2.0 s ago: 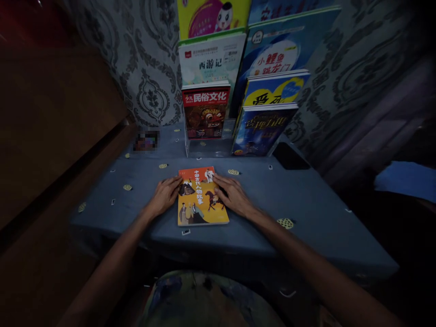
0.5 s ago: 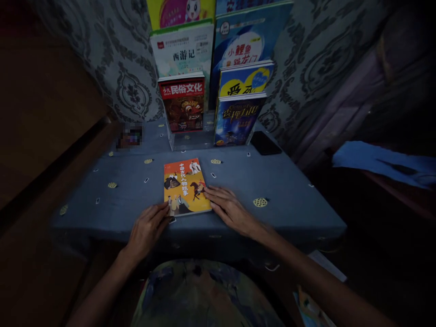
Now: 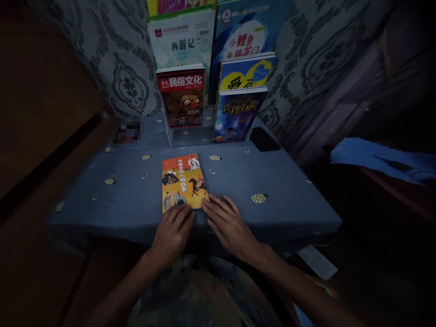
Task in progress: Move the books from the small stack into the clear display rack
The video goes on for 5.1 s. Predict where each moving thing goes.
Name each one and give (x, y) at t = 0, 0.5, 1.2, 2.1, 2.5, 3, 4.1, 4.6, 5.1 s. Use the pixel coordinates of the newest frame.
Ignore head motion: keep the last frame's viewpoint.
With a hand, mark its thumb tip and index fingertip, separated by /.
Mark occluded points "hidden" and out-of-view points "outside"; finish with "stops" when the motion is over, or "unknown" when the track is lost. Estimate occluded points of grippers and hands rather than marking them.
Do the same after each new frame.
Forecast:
orange illustrated book: (184, 183) (184, 183) (184, 183) (184, 183) (187, 185) (188, 174) (189, 193) stops
left hand: (189, 223)/(198, 213) (184, 223)/(189, 223) (198, 166)/(204, 160) (166, 169)/(167, 162) (166, 167)/(165, 164) (171, 153)/(172, 153) (175, 240)/(185, 205) (177, 177)/(182, 166) (178, 176)/(182, 168)
right hand: (210, 220)/(196, 206) (213, 218)/(197, 206) (212, 211)/(197, 200) (197, 173)/(194, 164) (198, 173)/(194, 163) (197, 152)/(194, 151) (208, 229)/(198, 207) (187, 175)/(180, 167) (195, 177)/(190, 167)

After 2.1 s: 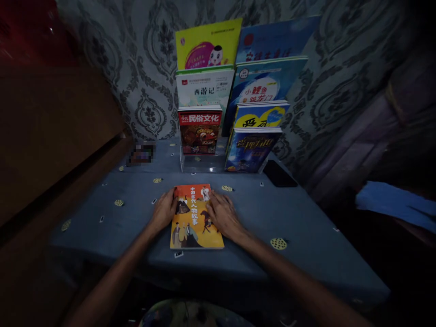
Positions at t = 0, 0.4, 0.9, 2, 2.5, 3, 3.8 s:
orange illustrated book: (195, 216) (199, 219) (201, 207) (200, 228) stops
left hand: (177, 196)/(178, 188) (178, 195)/(176, 191) (185, 182)/(186, 182) (183, 288)/(196, 243) (189, 207)/(194, 196) (189, 206)/(193, 198) (185, 264)/(205, 245)
right hand: (209, 204)/(205, 193) (210, 205)/(206, 193) (211, 185)/(207, 182) (222, 280)/(210, 248) (198, 206)/(191, 196) (207, 209)/(202, 197) (223, 278)/(214, 239)

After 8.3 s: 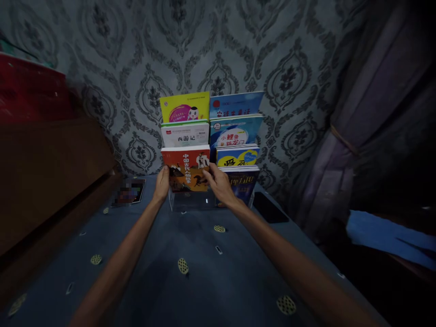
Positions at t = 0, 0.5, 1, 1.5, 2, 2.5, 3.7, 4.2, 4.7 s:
orange illustrated book: (188, 169) (186, 176) (184, 179) (188, 188) (187, 189) stops
black animal book with lion cover: (129, 193) (129, 193) (129, 193) (129, 193) (129, 193) (129, 193) (125, 199) (128, 202) (131, 197)
left hand: (167, 164)/(176, 164) (167, 173)/(174, 177) (166, 176)/(170, 182) (172, 185)/(174, 185) (171, 184)/(172, 186) (171, 185)/(171, 184) (139, 204)/(134, 202) (138, 216)/(136, 212) (145, 208)/(144, 202)
right hand: (203, 171)/(200, 167) (201, 178)/(199, 175) (200, 180)/(198, 178) (204, 185)/(201, 179) (204, 185)/(200, 177) (204, 187)/(200, 177) (198, 225)/(194, 215) (195, 228)/(188, 222) (195, 229)/(189, 224)

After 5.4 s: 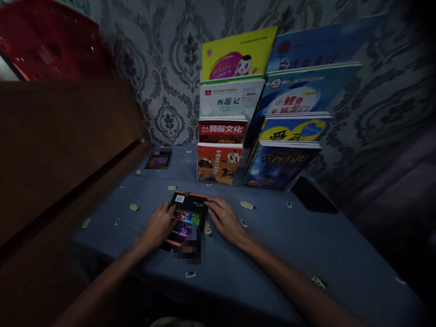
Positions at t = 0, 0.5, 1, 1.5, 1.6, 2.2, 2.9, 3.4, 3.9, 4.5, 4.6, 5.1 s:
black animal book with lion cover: (185, 224) (199, 242) (199, 240) (201, 243) (201, 243) (201, 243) (202, 246) (210, 228) (208, 233) stops
left hand: (178, 216)/(178, 209) (185, 215)/(194, 204) (184, 216)/(194, 205) (186, 239)/(194, 228) (183, 265)/(193, 248) (180, 279)/(191, 260) (173, 261)/(186, 241) (192, 197)/(186, 189) (194, 208)/(193, 203) (193, 207)/(199, 199) (193, 206)/(199, 199) (212, 220)/(228, 210)
right hand: (210, 209)/(202, 203) (194, 223)/(188, 212) (218, 226)/(214, 212) (219, 227)/(215, 212) (218, 226)/(214, 212) (220, 297)/(203, 279) (236, 284)/(220, 270) (230, 186)/(228, 188) (218, 204)/(213, 200) (229, 210)/(220, 204) (229, 210)/(220, 205) (233, 207)/(225, 195)

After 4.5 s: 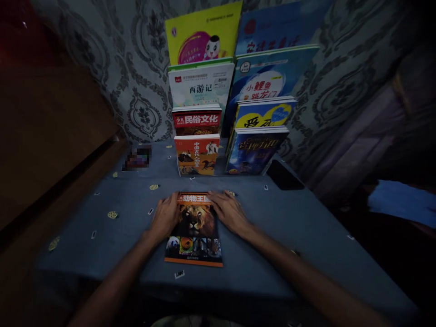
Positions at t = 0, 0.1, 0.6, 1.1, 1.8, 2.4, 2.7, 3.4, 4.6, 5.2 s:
left hand: (177, 204)/(182, 195) (177, 204)/(182, 196) (197, 215)/(212, 202) (197, 269)/(224, 257) (161, 266)/(175, 249) (171, 231)/(173, 229) (219, 230)/(212, 221) (220, 224)/(212, 220) (188, 219)/(181, 216) (192, 248)/(204, 247)
right hand: (213, 202)/(204, 198) (213, 202)/(204, 198) (216, 199)/(208, 187) (211, 201)/(207, 190) (210, 207)/(202, 200) (191, 315)/(174, 298) (231, 242)/(228, 256) (234, 215)/(223, 204) (223, 228)/(213, 222) (246, 195)/(237, 195)

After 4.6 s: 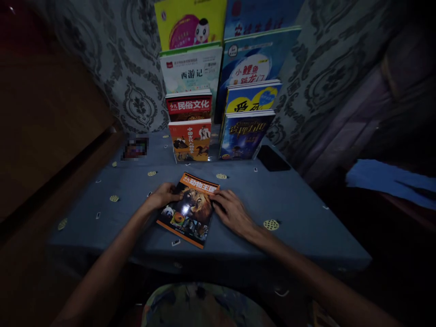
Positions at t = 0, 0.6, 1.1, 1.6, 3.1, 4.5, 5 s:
black animal book with lion cover: (189, 208) (196, 205) (197, 206) (197, 206) (197, 206) (198, 200) (198, 202)
left hand: (184, 198)/(177, 196) (187, 220)/(197, 220) (190, 226)/(197, 221) (188, 224)/(197, 220) (198, 229)/(198, 214) (179, 183)/(180, 181) (184, 185)/(184, 176)
right hand: (215, 204)/(206, 199) (235, 173)/(228, 175) (174, 200)/(168, 194) (203, 198)/(196, 188) (219, 219)/(213, 205) (208, 185)/(206, 178) (209, 183)/(203, 176)

